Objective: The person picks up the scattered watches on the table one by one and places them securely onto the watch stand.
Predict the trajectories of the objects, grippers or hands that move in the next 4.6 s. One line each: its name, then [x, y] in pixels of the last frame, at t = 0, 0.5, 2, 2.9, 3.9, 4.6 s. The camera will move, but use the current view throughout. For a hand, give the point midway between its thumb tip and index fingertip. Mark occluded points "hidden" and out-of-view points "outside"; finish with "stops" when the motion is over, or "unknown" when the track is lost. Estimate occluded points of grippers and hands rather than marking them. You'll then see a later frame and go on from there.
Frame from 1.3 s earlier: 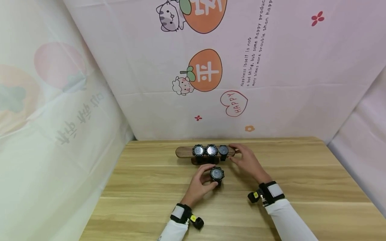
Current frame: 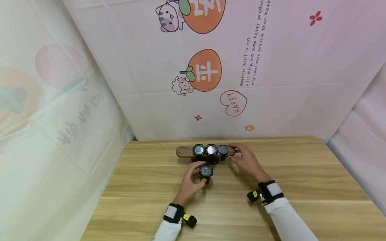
black digital watch: [206, 171] [199, 169] [185, 163] [181, 162] [176, 158] [175, 156]
left hand: [209, 171] [201, 169] [189, 164] [183, 162] [179, 158] [179, 156]

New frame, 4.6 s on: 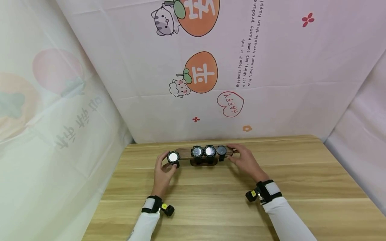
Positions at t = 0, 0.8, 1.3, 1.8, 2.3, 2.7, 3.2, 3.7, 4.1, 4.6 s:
black digital watch: [173, 157] [175, 156] [176, 155] [177, 154] [178, 154] [180, 153] [181, 153] [183, 153] stops
left hand: [177, 158] [178, 156] [178, 155] [180, 154] [181, 153] [182, 153] [184, 153] [186, 152] stops

